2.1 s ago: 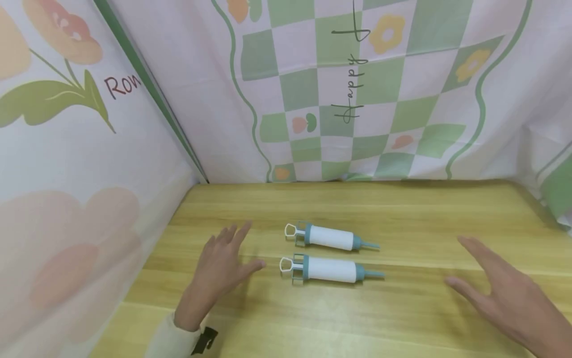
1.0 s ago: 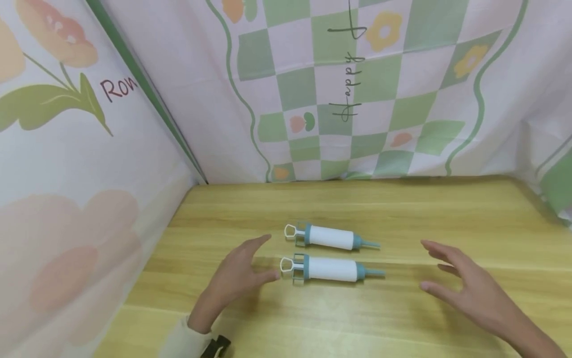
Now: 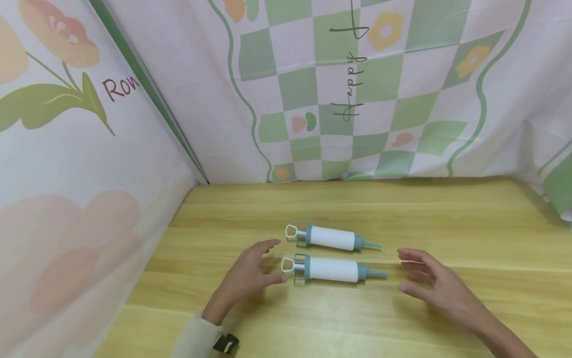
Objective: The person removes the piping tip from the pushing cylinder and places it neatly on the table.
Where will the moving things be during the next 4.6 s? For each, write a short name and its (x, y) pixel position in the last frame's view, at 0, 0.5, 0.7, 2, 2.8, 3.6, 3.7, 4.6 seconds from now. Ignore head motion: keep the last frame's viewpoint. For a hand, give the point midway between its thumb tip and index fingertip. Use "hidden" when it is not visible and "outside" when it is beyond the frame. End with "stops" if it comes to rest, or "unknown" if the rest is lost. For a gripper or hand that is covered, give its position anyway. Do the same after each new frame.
teal screw-on collar: (362, 272) (362, 272) (362, 272) (362, 272) (362, 270) (364, 270) (364, 269) (371, 263)
long thin teal piping tip: (376, 273) (376, 273) (376, 273) (376, 273) (375, 270) (378, 271) (379, 270) (387, 264)
left hand: (295, 259) (305, 263) (309, 263) (317, 264) (318, 267) (321, 268) (321, 267) (321, 262)
right hand: (411, 267) (402, 270) (397, 268) (379, 267) (371, 269) (373, 269) (373, 268) (379, 263)

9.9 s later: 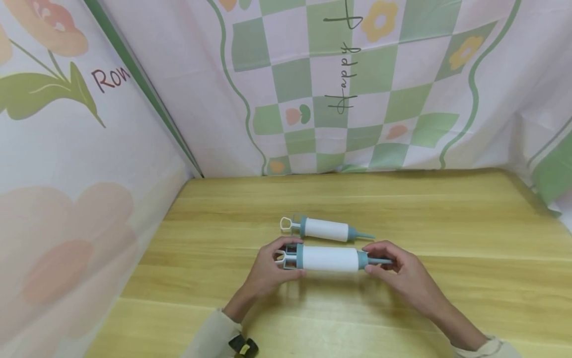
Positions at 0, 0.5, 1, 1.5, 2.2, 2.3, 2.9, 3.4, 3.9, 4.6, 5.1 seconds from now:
right hand: (376, 258) (375, 253) (373, 258) (375, 259) (373, 253) (373, 253) (378, 245) (375, 250) (374, 250) (371, 255) (370, 256)

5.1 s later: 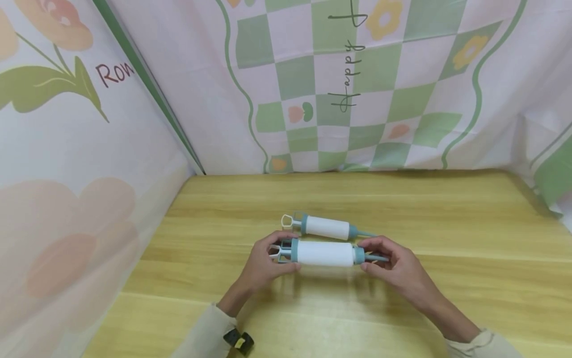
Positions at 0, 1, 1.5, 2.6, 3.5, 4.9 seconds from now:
white piping cylinder with plunger: (322, 254) (318, 256) (316, 254) (321, 263) (323, 267) (319, 268)
left hand: (310, 250) (309, 253) (306, 253) (312, 259) (315, 266) (319, 257)

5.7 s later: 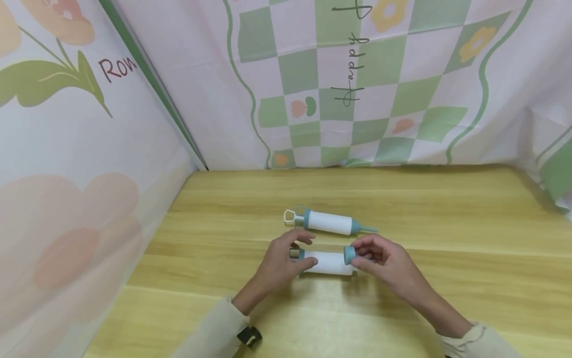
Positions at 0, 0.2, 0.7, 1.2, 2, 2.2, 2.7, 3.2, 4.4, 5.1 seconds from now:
teal screw-on collar: (349, 255) (347, 255) (342, 255) (339, 256) (337, 256) (335, 255) (332, 255) (329, 256) (333, 260) (333, 261)
left hand: (328, 249) (331, 252) (339, 255) (347, 258) (347, 258) (344, 257) (341, 256) (339, 258) (344, 261) (344, 263)

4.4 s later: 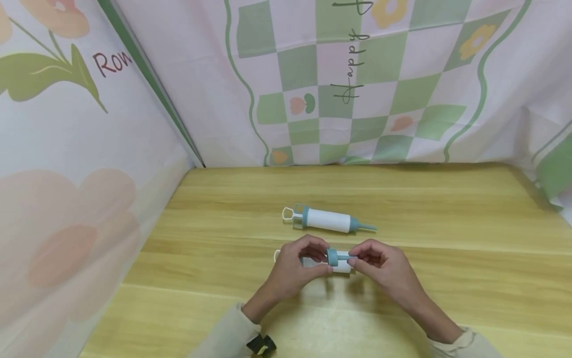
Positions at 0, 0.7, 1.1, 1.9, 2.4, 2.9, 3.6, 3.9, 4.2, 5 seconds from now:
teal screw-on collar: (333, 258) (332, 259) (333, 260) (333, 262) (333, 261) (332, 260) (332, 259) (332, 259) (333, 258) (352, 255)
right hand: (361, 258) (359, 259) (358, 260) (354, 263) (354, 263) (351, 260) (348, 258) (347, 259) (348, 258) (366, 255)

